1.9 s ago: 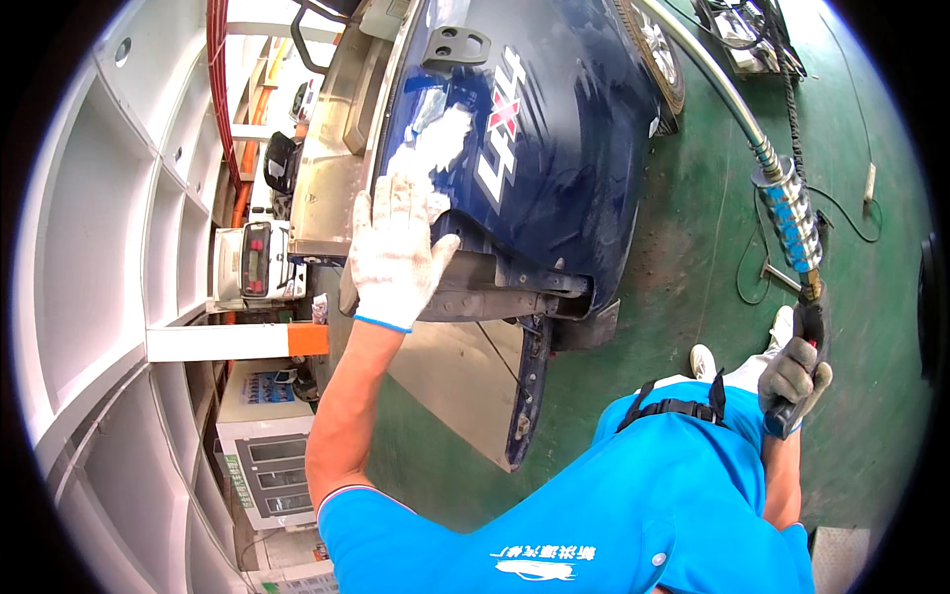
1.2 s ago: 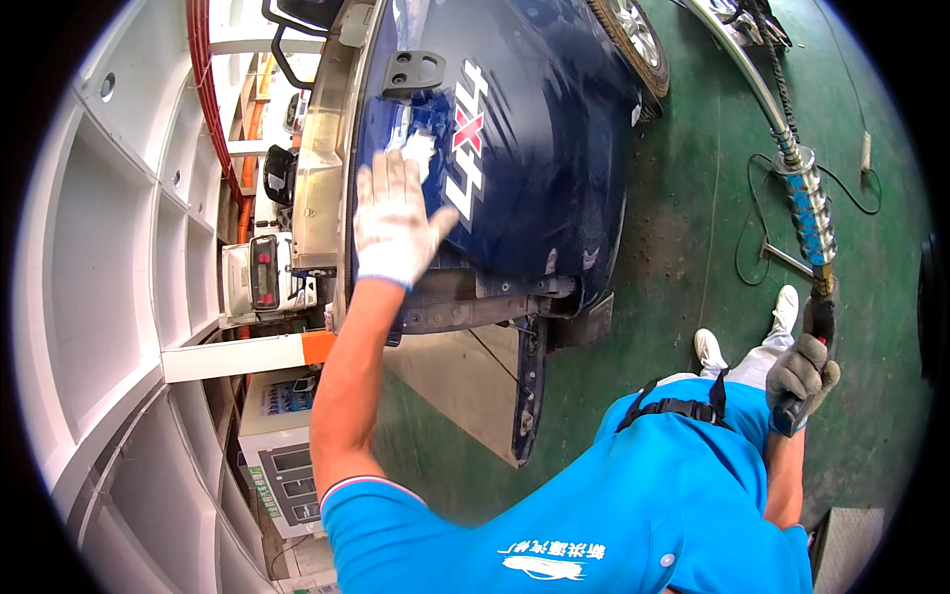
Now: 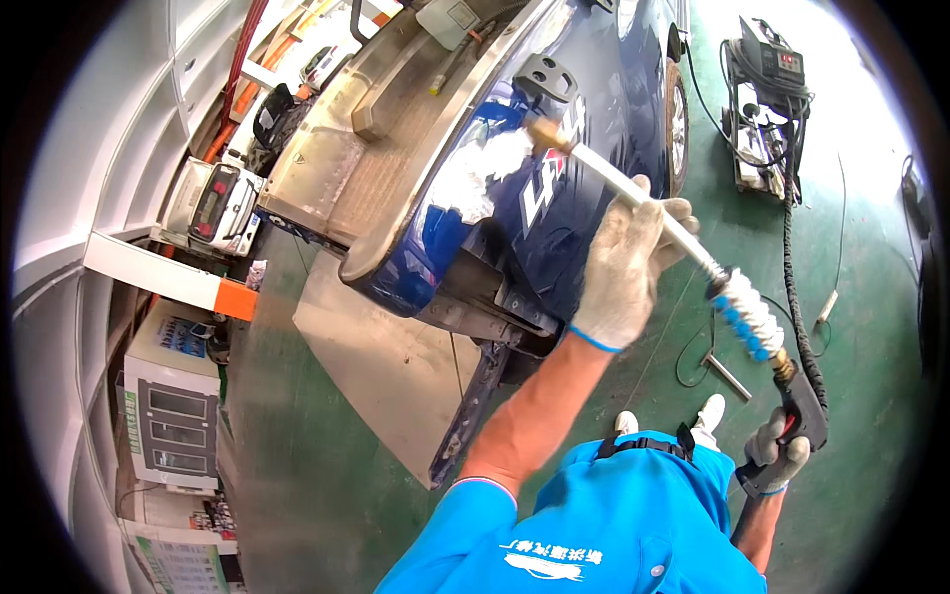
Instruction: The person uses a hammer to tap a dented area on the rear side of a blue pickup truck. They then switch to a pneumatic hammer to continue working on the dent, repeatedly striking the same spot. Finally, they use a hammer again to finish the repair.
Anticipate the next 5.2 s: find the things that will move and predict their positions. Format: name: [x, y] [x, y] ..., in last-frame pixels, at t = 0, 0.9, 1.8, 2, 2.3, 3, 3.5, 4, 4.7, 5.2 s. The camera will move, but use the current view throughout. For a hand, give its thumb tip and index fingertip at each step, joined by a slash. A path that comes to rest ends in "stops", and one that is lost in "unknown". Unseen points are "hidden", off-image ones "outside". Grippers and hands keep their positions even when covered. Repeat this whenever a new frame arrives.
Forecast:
pistol-grip dent puller with slide hammer: [738, 304] [702, 289] [708, 277] [707, 282] [716, 269] [710, 260] [717, 258] [711, 251] [712, 261] [712, 251]
left hand: [625, 211]/[633, 200] [593, 188]/[608, 190] [478, 151]/[513, 162] [477, 158]/[507, 173] [504, 135]/[517, 147] [493, 139]/[511, 150] [626, 171]/[643, 178] [467, 150]/[507, 152] [476, 153]/[514, 167] [486, 143]/[512, 154]
right hand: [792, 448]/[775, 414] [792, 430]/[777, 379] [806, 415]/[794, 357] [802, 420]/[792, 369] [815, 391]/[795, 369] [822, 388]/[798, 363] [821, 388]/[801, 335] [825, 380]/[804, 332] [815, 395]/[797, 357] [828, 373]/[809, 331]

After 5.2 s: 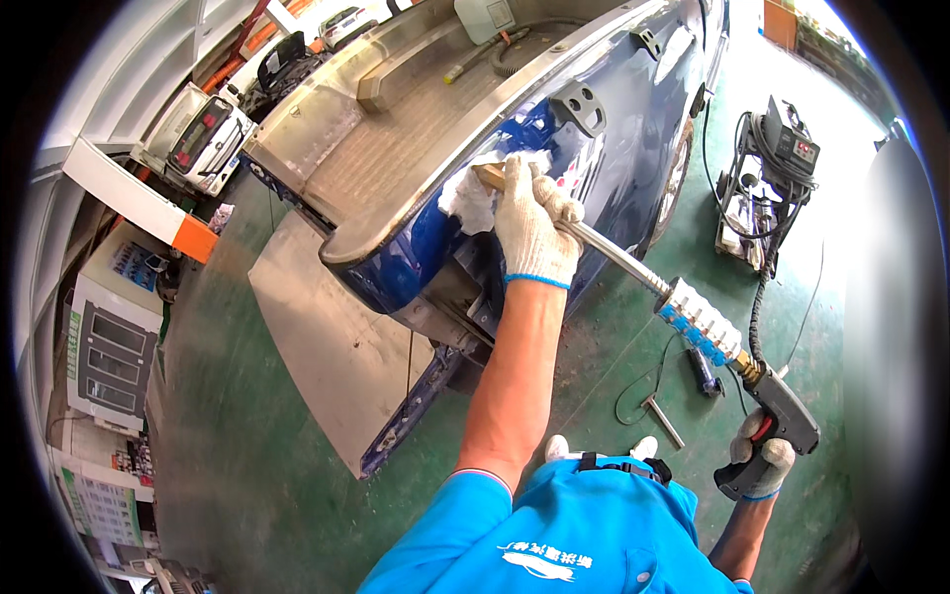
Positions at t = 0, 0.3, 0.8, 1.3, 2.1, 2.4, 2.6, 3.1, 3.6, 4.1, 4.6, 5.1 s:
pistol-grip dent puller with slide hammer: [695, 318] [694, 317] [692, 323] [693, 329] [733, 343] [719, 355] [706, 369] [726, 368] [727, 367] [722, 357] [725, 356] [700, 336]
left hand: [506, 156]/[529, 175] [515, 170]/[541, 178] [640, 237]/[667, 247] [455, 157]/[493, 193] [427, 297]/[439, 229] [498, 219]/[507, 148] [529, 176]/[537, 112] [484, 224]/[484, 153] [496, 234]/[485, 167] [531, 196]/[519, 135] [551, 223]/[534, 172] [621, 227]/[630, 219]
right hand: [771, 444]/[761, 404] [772, 449]/[761, 402] [770, 449]/[760, 395] [762, 467]/[756, 409] [735, 468]/[726, 416] [720, 473]/[711, 424] [715, 481]/[708, 438] [736, 467]/[722, 468] [740, 464]/[732, 448] [744, 454]/[725, 425] [752, 465]/[738, 432] [763, 463]/[747, 435]

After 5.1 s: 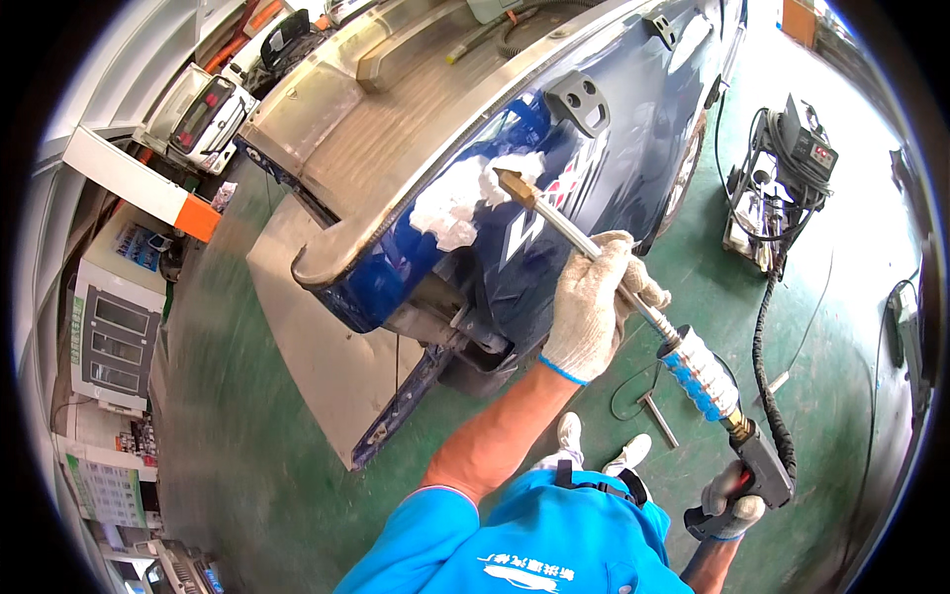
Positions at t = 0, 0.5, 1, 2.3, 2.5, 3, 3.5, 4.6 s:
pistol-grip dent puller with slide hammer: [695, 370] [692, 363] [699, 350] [713, 343] [705, 338] [706, 333] [702, 332] [662, 329]
left hand: [617, 247]/[628, 237] [613, 239]/[624, 231] [619, 231]/[628, 223] [499, 151]/[520, 173] [499, 149]/[513, 162] [493, 148]/[515, 161] [487, 151]/[516, 166] [449, 142]/[483, 177]
right hand: [744, 502]/[734, 468] [745, 494]/[729, 452] [769, 492]/[758, 437] [776, 485]/[760, 452] [773, 477]/[756, 453] [776, 477]/[766, 430] [778, 479]/[774, 419] [756, 490]/[755, 432]

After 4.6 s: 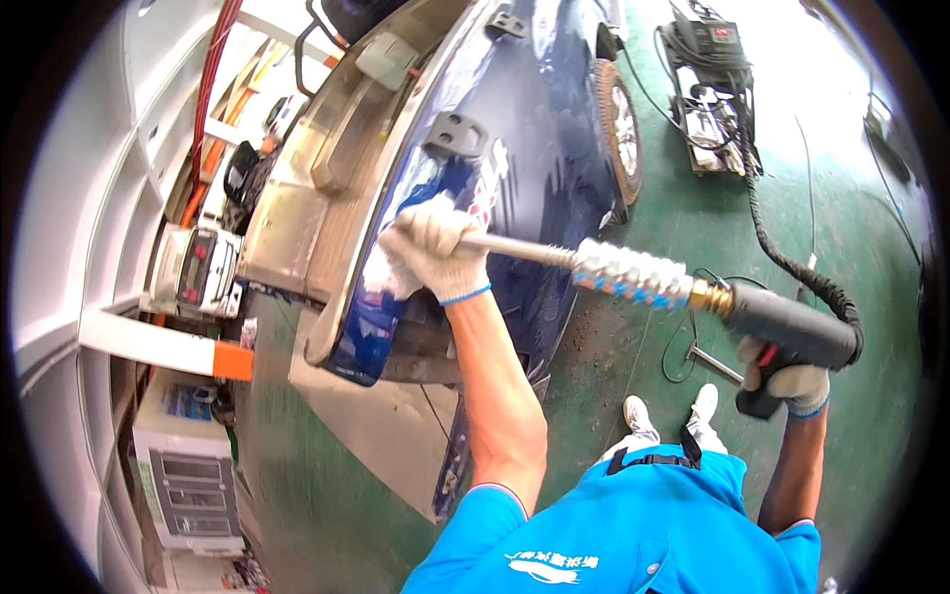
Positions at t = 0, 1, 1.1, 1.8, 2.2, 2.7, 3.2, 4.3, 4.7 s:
pistol-grip dent puller with slide hammer: [631, 276] [657, 324] [677, 330] [638, 312] [625, 312] stops
metal body hammer: [718, 365] [718, 365] [718, 365] [718, 365] [701, 350] [718, 356] [713, 322] [437, 232] [424, 231]
left hand: [373, 217]/[405, 230] [636, 261]/[620, 247] [649, 285]/[633, 267] [620, 451]/[614, 443] [622, 438]/[617, 432] [630, 444]/[624, 431] [429, 301]/[394, 246] [376, 303]/[361, 247] unknown
right hand: [779, 379]/[755, 323] [672, 409]/[675, 400] [670, 401]/[674, 396] [636, 355]/[635, 362] [714, 373]/[715, 372] [721, 381]/[724, 388] [722, 363]/[720, 363] [454, 233]/[472, 228] [444, 226]/[467, 222]

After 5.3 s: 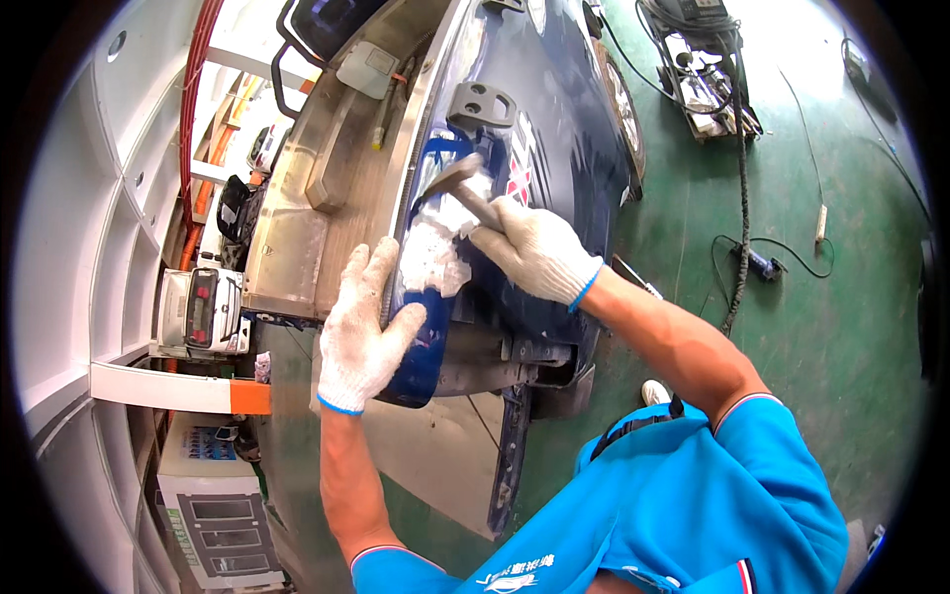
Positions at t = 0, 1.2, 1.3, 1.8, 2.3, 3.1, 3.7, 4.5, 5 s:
metal body hammer: [485, 214] [502, 181] [503, 179] [503, 178] [620, 228] [815, 386] [802, 354] [786, 333] [740, 345]
left hand: [414, 310]/[388, 246] [468, 326]/[448, 255] [468, 327]/[449, 257] [466, 321]/[447, 254] [489, 225]/[446, 168] [492, 211]/[444, 164] [498, 210]/[448, 165] [500, 297]/[464, 233] [501, 218]/[463, 155]
right hand: [478, 235]/[500, 227] [489, 206]/[505, 202] [490, 204]/[505, 200] [485, 202]/[506, 199] [608, 249]/[616, 241] [797, 402]/[795, 412] [794, 374]/[797, 385] [778, 342]/[781, 349] [735, 358]/[738, 365]

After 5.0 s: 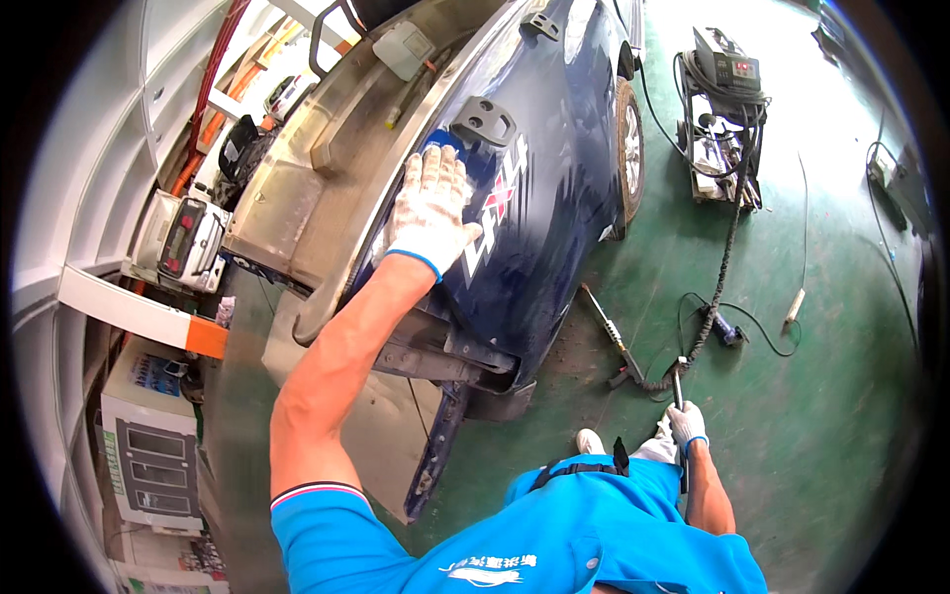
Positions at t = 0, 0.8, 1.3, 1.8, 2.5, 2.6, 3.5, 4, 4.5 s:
metal body hammer: [678, 396] [511, 236] [490, 216] [494, 230] [482, 248] [516, 260] [712, 467] [729, 425] [739, 445]
left hand: [475, 225]/[457, 161] [393, 288]/[384, 238] [392, 286]/[384, 238] [391, 287]/[381, 240] [389, 288]/[376, 244] [387, 290]/[375, 245] [468, 240]/[452, 187] [479, 178]/[464, 134] [562, 135]/[544, 106]
right hand: [671, 408]/[674, 415] [500, 256]/[514, 256] [475, 234]/[492, 231] [477, 248]/[493, 249] [474, 269]/[496, 267] [508, 281]/[531, 275] [697, 480]/[697, 483] [719, 445]/[720, 454] [727, 463]/[727, 470]

